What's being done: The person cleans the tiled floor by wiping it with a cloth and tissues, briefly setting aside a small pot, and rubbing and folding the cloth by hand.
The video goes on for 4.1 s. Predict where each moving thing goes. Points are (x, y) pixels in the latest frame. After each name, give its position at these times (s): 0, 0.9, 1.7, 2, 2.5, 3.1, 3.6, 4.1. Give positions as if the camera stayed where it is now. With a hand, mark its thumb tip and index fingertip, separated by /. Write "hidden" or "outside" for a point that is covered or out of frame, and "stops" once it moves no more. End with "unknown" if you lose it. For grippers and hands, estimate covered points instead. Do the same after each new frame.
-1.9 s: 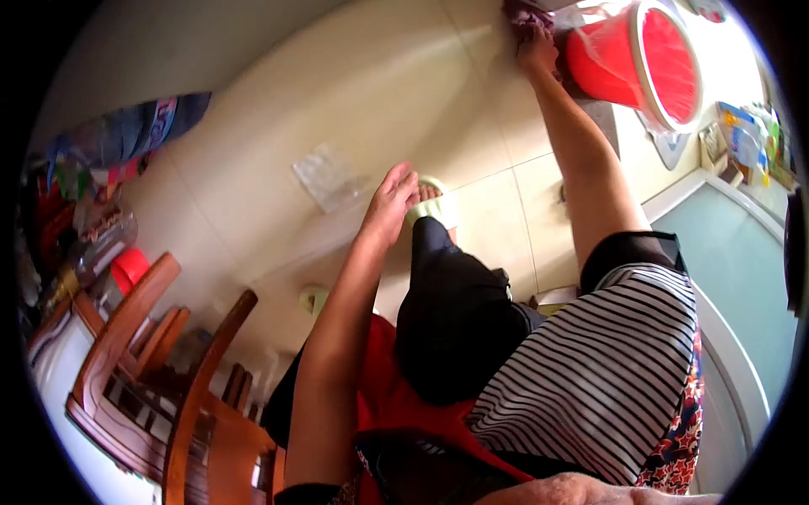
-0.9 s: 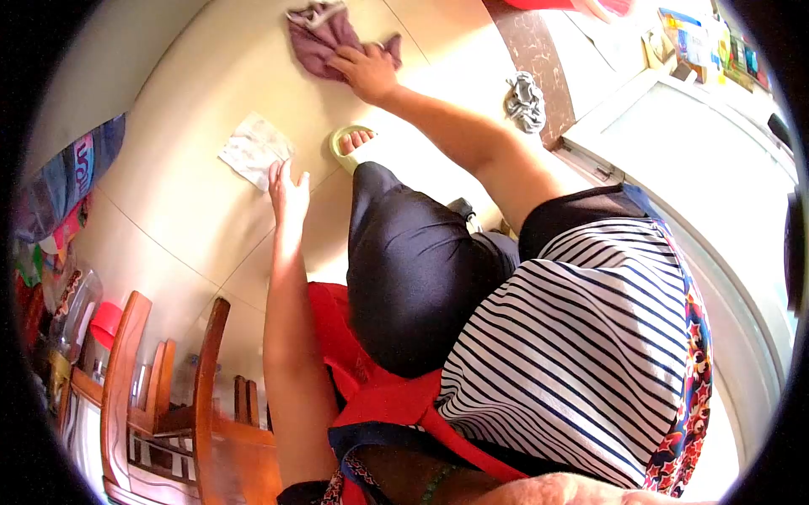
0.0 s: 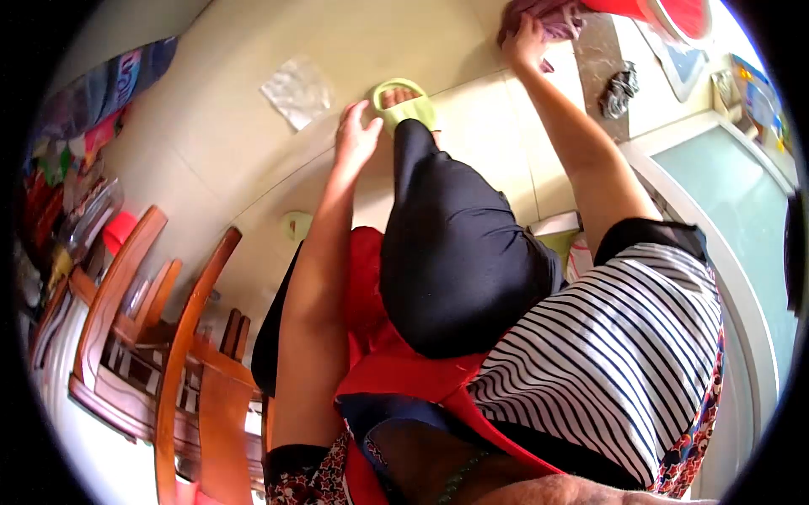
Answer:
purple cloth: (544, 18) (321, 182) (253, 259) (290, 240) (271, 226) (230, 211) (263, 240) (334, 307)
left hand: (378, 118)/(364, 101) (280, 194)/(285, 180) (238, 281)/(236, 268) (278, 261)/(273, 255) (280, 254)/(271, 254) (245, 210)/(214, 209) (291, 252)/(263, 256) (367, 300)/(344, 313)
right hand: (509, 29)/(522, 13) (352, 178)/(322, 148) (258, 245)/(232, 242) (301, 226)/(282, 219) (292, 204)/(269, 205) (237, 217)/(217, 210) (287, 249)/(270, 250) (356, 300)/(349, 308)

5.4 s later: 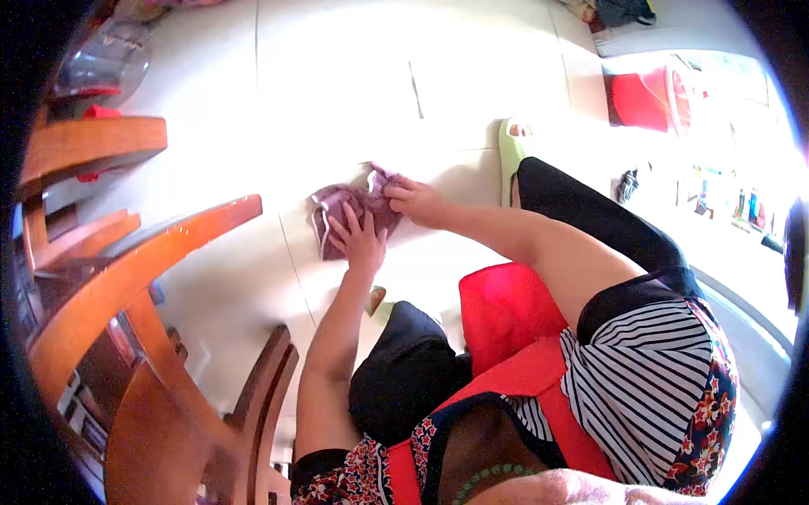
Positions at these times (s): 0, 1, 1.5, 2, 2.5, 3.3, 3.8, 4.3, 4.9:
purple cloth: (356, 212) (383, 134) (373, 152) (364, 157) (364, 174) (364, 177) (383, 187) stops
white tissue: (432, 88) (423, 182) (392, 234) (397, 231) (403, 235) (453, 225) (452, 222) (431, 217) (574, 172)
left hand: (384, 232)/(368, 210) (394, 174)/(380, 144) (379, 196)/(367, 160) (369, 192)/(354, 164) (391, 219)/(359, 187) (385, 215)/(364, 185) (411, 226)/(380, 196) (404, 221)/(377, 198) (413, 226)/(381, 202)
right hand: (401, 209)/(392, 205) (422, 216)/(409, 190) (402, 265)/(396, 233) (416, 251)/(404, 226) (419, 253)/(405, 227) (464, 245)/(462, 218) (459, 244)/(461, 217) (438, 239)/(432, 216) (553, 173)/(572, 165)

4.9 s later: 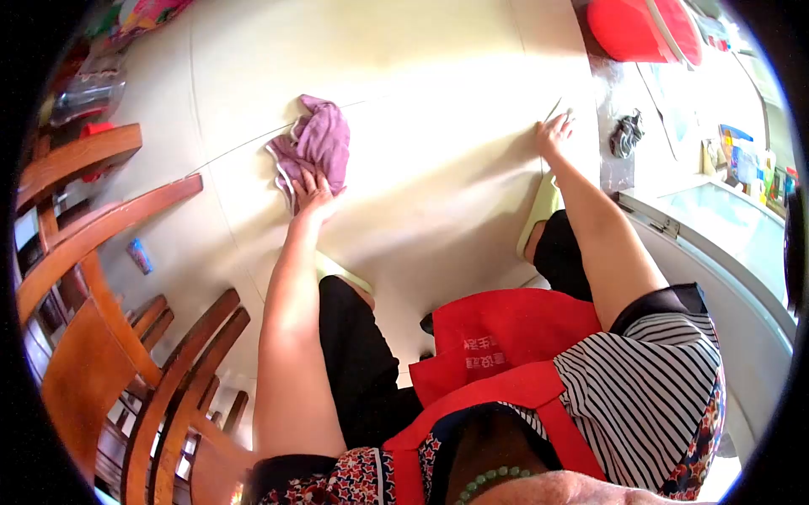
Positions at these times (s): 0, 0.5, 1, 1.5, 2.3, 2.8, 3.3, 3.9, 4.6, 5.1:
purple cloth: (313, 146) (311, 155) (291, 196) (249, 133) (444, 12) (533, 51) (433, 20) outside (574, 48) (615, 102)
white tissue: (562, 124) (488, 191) stops
left hand: (348, 188)/(317, 166) (354, 202)/(315, 170) (346, 194)/(317, 180) (310, 148)/(289, 134) (477, 58)/(464, 31) (528, 100)/(528, 73) (453, 83)/(443, 52) (484, 57)/(468, 22) (478, 57)/(467, 20) (480, 151)/(474, 100)
right hand: (536, 125)/(559, 115) (402, 174)/(389, 147) (298, 215)/(282, 214) (251, 140)/(238, 131) (448, 12)/outside (530, 46)/(536, 34) (421, 36)/(414, 16) outside (584, 51)/(580, 34) (627, 100)/(630, 83)

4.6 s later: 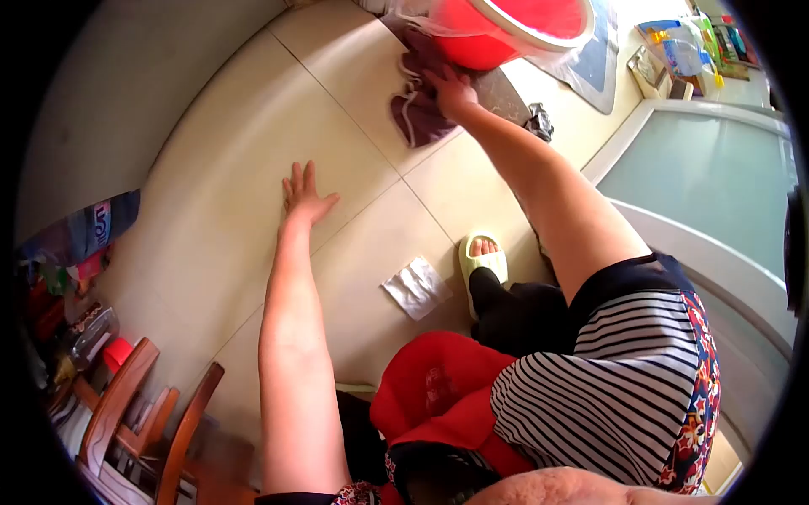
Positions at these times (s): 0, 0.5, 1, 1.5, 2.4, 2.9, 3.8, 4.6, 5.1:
purple cloth: (427, 95) (496, 137) (323, 283) (319, 286) (468, 138) (335, 253) (466, 179) (389, 172) (303, 329)
left hand: (338, 197)/(308, 161) (383, 290)/(350, 262) (343, 335)/(333, 323) (332, 305)/(327, 294) (363, 271)/(361, 261) (354, 286)/(360, 274) (367, 273)/(369, 257) (375, 294)/(374, 279) (324, 335)/(327, 323)
right hand: (439, 91)/(426, 72) (508, 127)/(503, 102) (362, 314)/(341, 313) (346, 297)/(326, 293) (461, 145)/(462, 121) (366, 268)/(344, 264) (490, 210)/(473, 198) (395, 203)/(372, 187) (335, 341)/(320, 334)

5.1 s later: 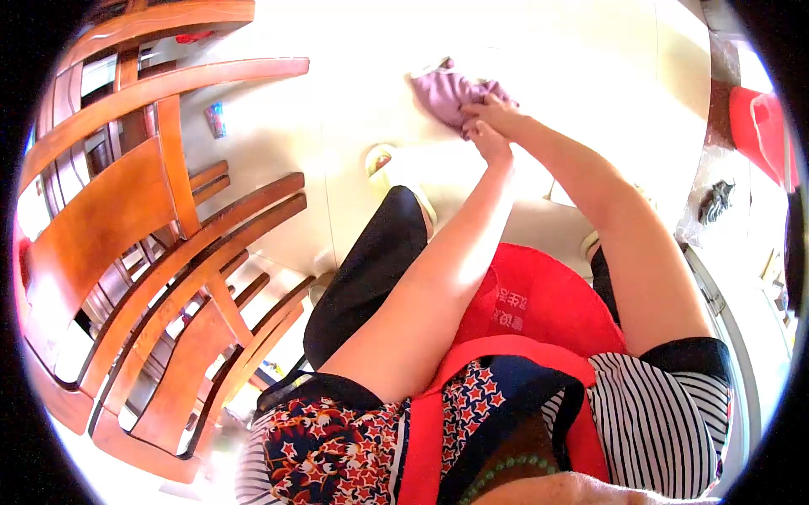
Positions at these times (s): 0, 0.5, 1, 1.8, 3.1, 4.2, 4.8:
purple cloth: (458, 96) (524, 49) (604, 61) (465, 126) (401, 37) (453, 56) (530, 197)
left hand: (475, 119)/(477, 118) (546, 73)/(541, 69) (603, 110)/(586, 76) (443, 127)/(456, 110) (379, 67)/(371, 48) (431, 76)/(430, 64) (507, 222)/(511, 218)
right hand: (474, 135)/(462, 118) (544, 76)/(545, 54) (577, 76)/(599, 56) (483, 145)/(457, 141) (442, 61)/(418, 47) (477, 48)/(471, 39) (550, 192)/(538, 198)

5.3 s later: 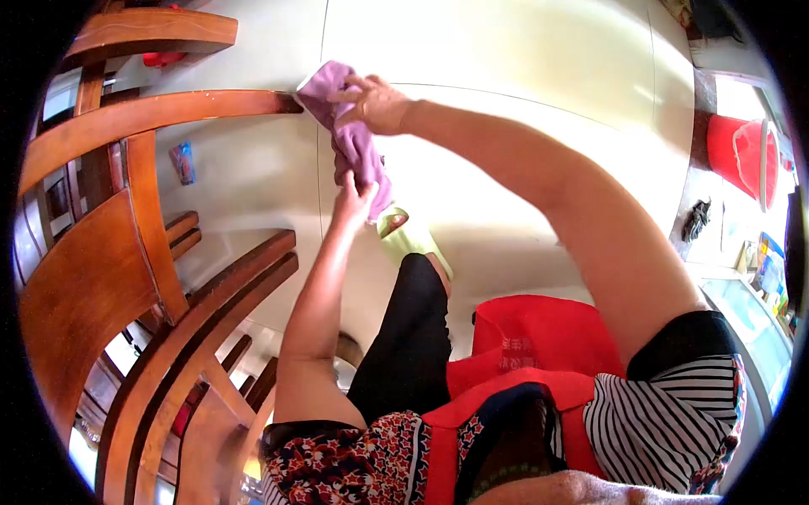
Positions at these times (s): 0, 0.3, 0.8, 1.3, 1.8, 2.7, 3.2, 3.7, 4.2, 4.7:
purple cloth: (349, 133) (341, 121) (385, 65) (591, 31) (676, 135) (611, 242) (591, 298) (562, 356) (528, 409) (528, 409)
left hand: (373, 184)/(347, 168) (405, 207)/(378, 182) (445, 125)/(430, 98) (564, 109)/(557, 67) (623, 148)/(631, 136) (561, 177)/(575, 180) unknown
right hand: (360, 123)/(336, 127) (349, 176)/(333, 166) (388, 93)/(372, 81) (543, 48)/(536, 31) (649, 132)/(656, 121) (600, 199)/(609, 178) unknown

